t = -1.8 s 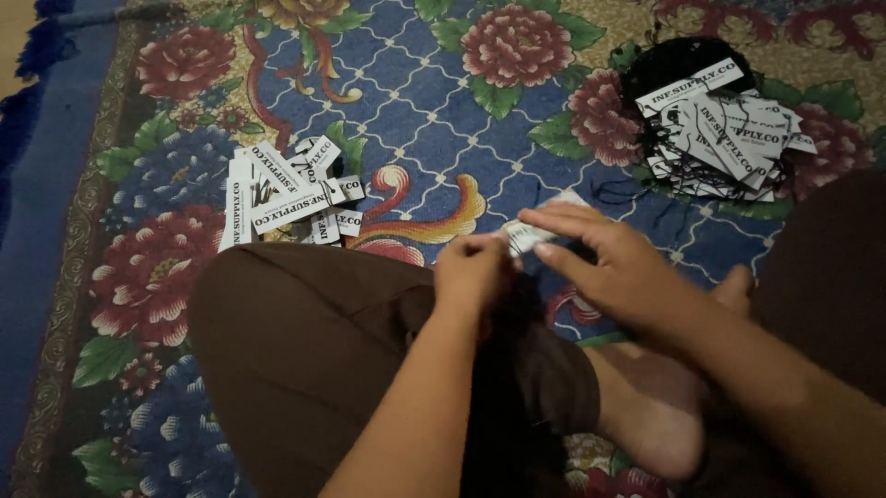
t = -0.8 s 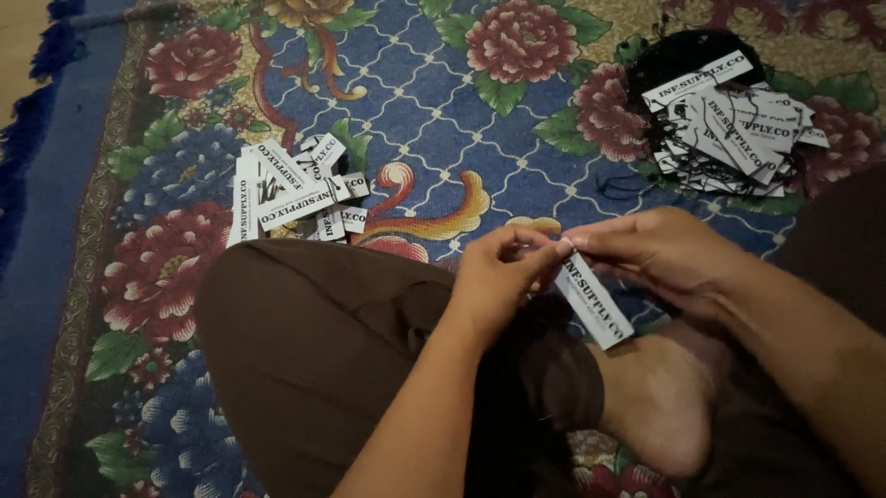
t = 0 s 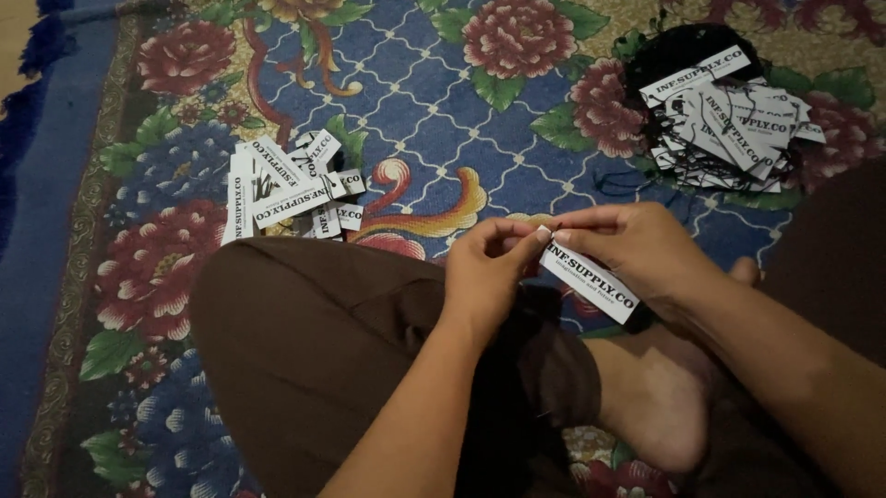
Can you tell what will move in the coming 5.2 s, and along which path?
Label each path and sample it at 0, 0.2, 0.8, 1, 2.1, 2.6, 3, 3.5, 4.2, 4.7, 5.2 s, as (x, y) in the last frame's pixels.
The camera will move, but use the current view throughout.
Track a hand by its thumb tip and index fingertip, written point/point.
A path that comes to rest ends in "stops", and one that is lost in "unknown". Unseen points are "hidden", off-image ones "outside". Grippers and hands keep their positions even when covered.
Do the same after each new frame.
white INF.SUPPLY.CO tag with black string: (588, 278) (598, 272) (580, 278) (573, 287) (564, 310) (568, 311) (568, 289) (559, 293) (570, 243) (356, 132) (289, 170)
left hand: (545, 238)/(533, 235) (552, 247)/(548, 231) (540, 245)/(536, 243) (536, 237)/(536, 246) (551, 254)/(552, 253) (550, 258)/(550, 263) (564, 249)/(561, 251) (533, 238)/(536, 235) (560, 271)/(550, 239) (345, 160)/(343, 158) (301, 208)/(273, 200)
right hand: (559, 246)/(556, 226) (568, 237)/(562, 219) (560, 246)/(556, 229) (553, 250)/(548, 232) (572, 268)/(576, 230) (570, 271)/(577, 234) (568, 246)/(588, 218) (538, 272)/(549, 208) (584, 223)/(581, 193) (581, 220)/(585, 200) (591, 224)/(590, 203)

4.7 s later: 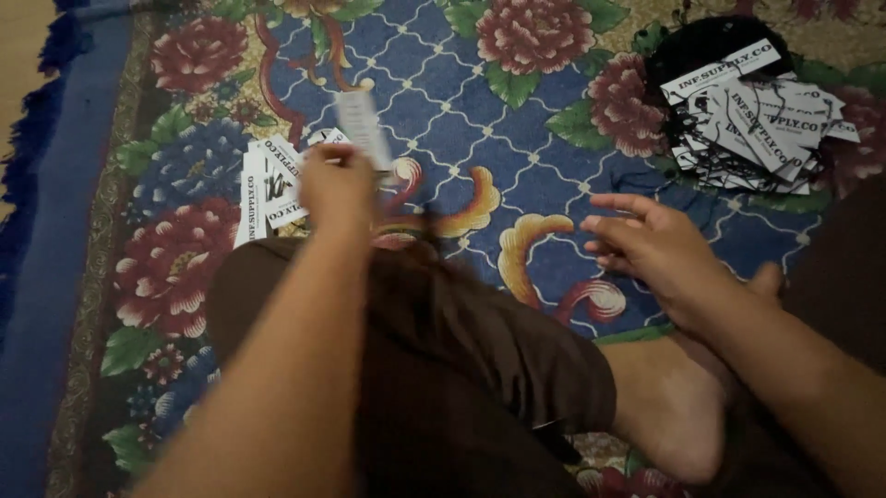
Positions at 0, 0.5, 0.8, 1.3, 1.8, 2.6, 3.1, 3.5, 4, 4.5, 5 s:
white INF.SUPPLY.CO tag with black string: (363, 131) (297, 169) (297, 157) (294, 166) (289, 176) stops
white INF.SUPPLY.CO tag with black string: (764, 129) (764, 129) (764, 129) (748, 122) (647, 122) (528, 243) (539, 248) (547, 254) (676, 176) (570, 224) (576, 229)
left hand: (352, 159)/(351, 157) (310, 207)/(282, 199) (329, 185)/(282, 168) (347, 176)/(343, 163) (475, 195)/(474, 184) (515, 207)/(519, 206) (543, 218)/(531, 208) (510, 212)/(525, 220) (477, 212)/(505, 223) (490, 210)/(486, 204) (521, 202)/(519, 200)
right hand: (592, 221)/(596, 200) (602, 225)/(602, 203) (605, 225)/(608, 207) (735, 156)/(771, 131) (644, 178)/(681, 133) (554, 229)/(556, 214) (558, 250)/(557, 209) (554, 251)/(552, 212) (698, 176)/(698, 158) (591, 217)/(572, 194) (600, 202)/(561, 227)

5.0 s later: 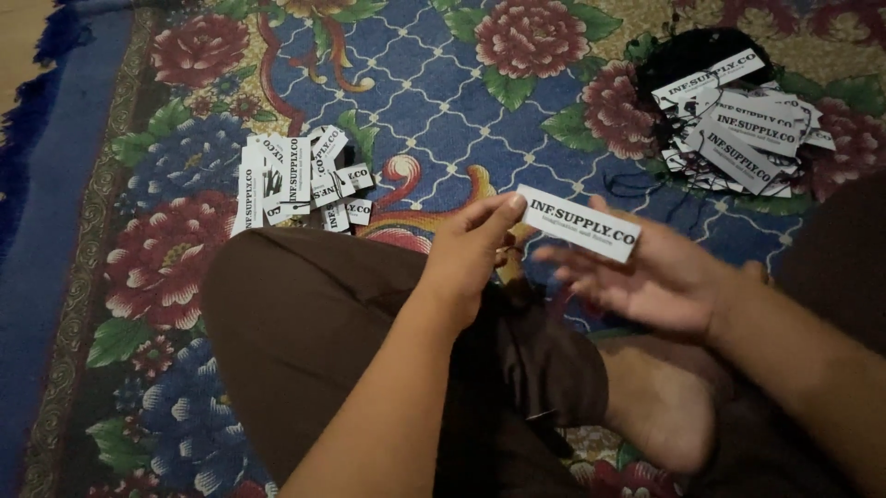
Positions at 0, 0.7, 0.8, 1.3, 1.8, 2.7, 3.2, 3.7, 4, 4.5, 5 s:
white INF.SUPPLY.CO tag with black string: (579, 224) (582, 252) (581, 249) (526, 183) (597, 306) (567, 209) (597, 264) (591, 277) (576, 268) (569, 266) (567, 270)
left hand: (523, 201)/(520, 200) (534, 230)/(534, 234) (534, 239)/(532, 244) (490, 206)/(489, 211) (564, 265)/(558, 262) (513, 208)/(506, 216) (534, 222)/(518, 220) (563, 248)/(558, 225) (547, 239)/(546, 221) (537, 240)/(533, 222) (551, 248)/(543, 228)
right hand: (599, 201)/(561, 226) (580, 213)/(563, 205) (589, 212)/(570, 193) (536, 275)/(523, 256) (610, 211)/(604, 193) (569, 230)/(574, 215) (573, 234)/(574, 210) (581, 231)/(573, 196) (579, 225)/(586, 190) (563, 234)/(575, 193) (561, 239)/(572, 197)

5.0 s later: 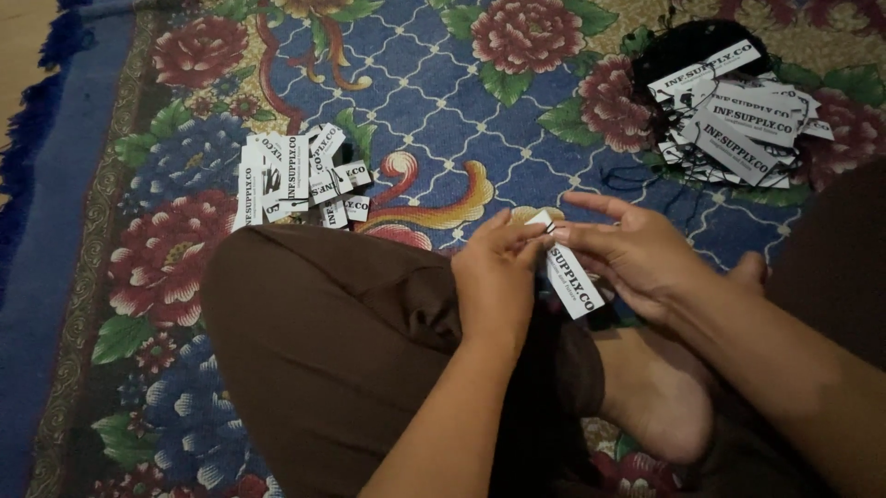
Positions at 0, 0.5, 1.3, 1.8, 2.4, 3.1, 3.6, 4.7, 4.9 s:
white INF.SUPPLY.CO tag with black string: (566, 267) (554, 273) (564, 270) (578, 274) (571, 278) (568, 277) (574, 272) (320, 132) (304, 159)
left hand: (550, 246)/(542, 226) (530, 233)/(525, 241) (533, 236)/(526, 236) (553, 260)/(541, 243) (544, 247)/(538, 250) (534, 241)/(530, 246) (543, 240)/(542, 243) (300, 155)/(303, 159) (307, 226)/(296, 213)
right hand: (560, 237)/(571, 195) (542, 241)/(551, 210) (546, 235)/(559, 203) (559, 245)/(563, 218) (555, 251)/(558, 218) (551, 252)/(546, 201) (556, 246)/(575, 190) (566, 235)/(571, 217) (569, 241)/(575, 222)

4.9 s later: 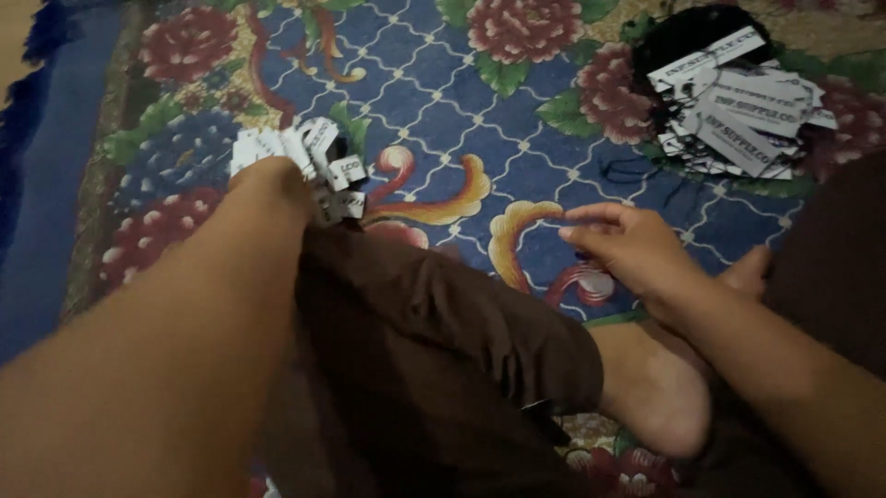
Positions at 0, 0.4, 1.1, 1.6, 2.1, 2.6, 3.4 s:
white INF.SUPPLY.CO tag with black string: (298, 155) (290, 158) (270, 168) stops
white INF.SUPPLY.CO tag with black string: (735, 141) (720, 139) (683, 139) (534, 215) (653, 187) (622, 199) (589, 222)
left hand: (302, 223)/(290, 209) (308, 181)/(287, 193) (471, 194)/(469, 178) (546, 213)/(534, 183) (500, 196)/(526, 195) (448, 196)/(469, 194) (519, 213)/(535, 232)
right hand: (567, 236)/(573, 217) (707, 154)/(726, 131) (700, 134)/(708, 129) (563, 222)/(567, 213) (679, 182)/(676, 173) (635, 171)/(615, 181) (580, 207)/(560, 192)

